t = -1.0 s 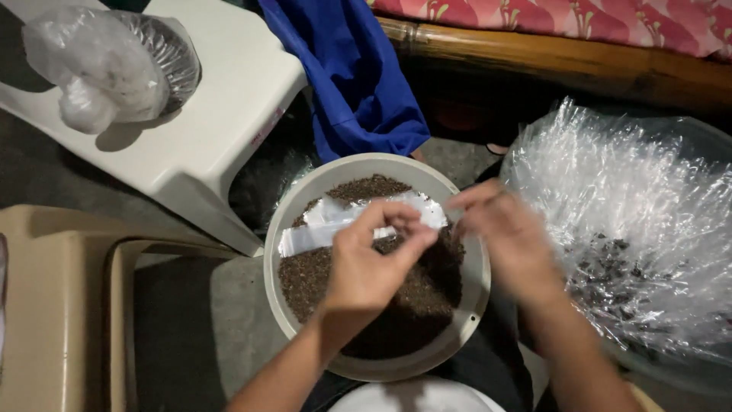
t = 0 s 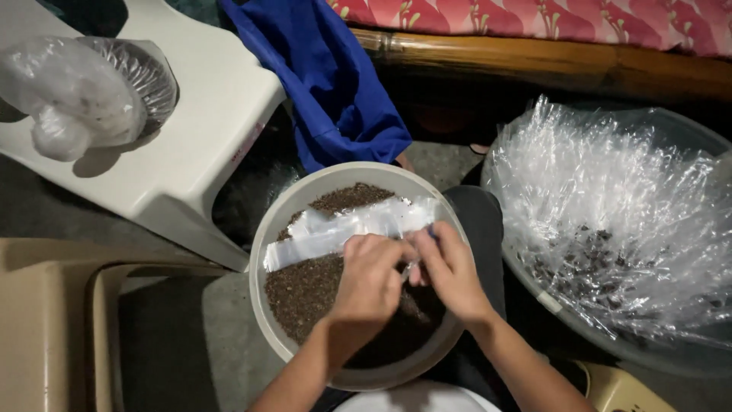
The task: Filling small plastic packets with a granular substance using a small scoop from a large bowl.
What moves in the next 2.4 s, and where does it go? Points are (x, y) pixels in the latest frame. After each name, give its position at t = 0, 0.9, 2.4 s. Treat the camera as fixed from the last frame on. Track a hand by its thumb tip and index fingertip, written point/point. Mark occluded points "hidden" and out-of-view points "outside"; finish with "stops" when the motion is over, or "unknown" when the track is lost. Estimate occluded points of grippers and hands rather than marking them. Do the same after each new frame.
small clear plastic packet: (407, 265) (388, 253) (373, 240)
left hand: (382, 272)/(408, 260) (345, 218)/(350, 207) (398, 229)/(401, 222)
right hand: (419, 239)/(412, 237) (421, 290)/(425, 297) (393, 245)/(392, 258)

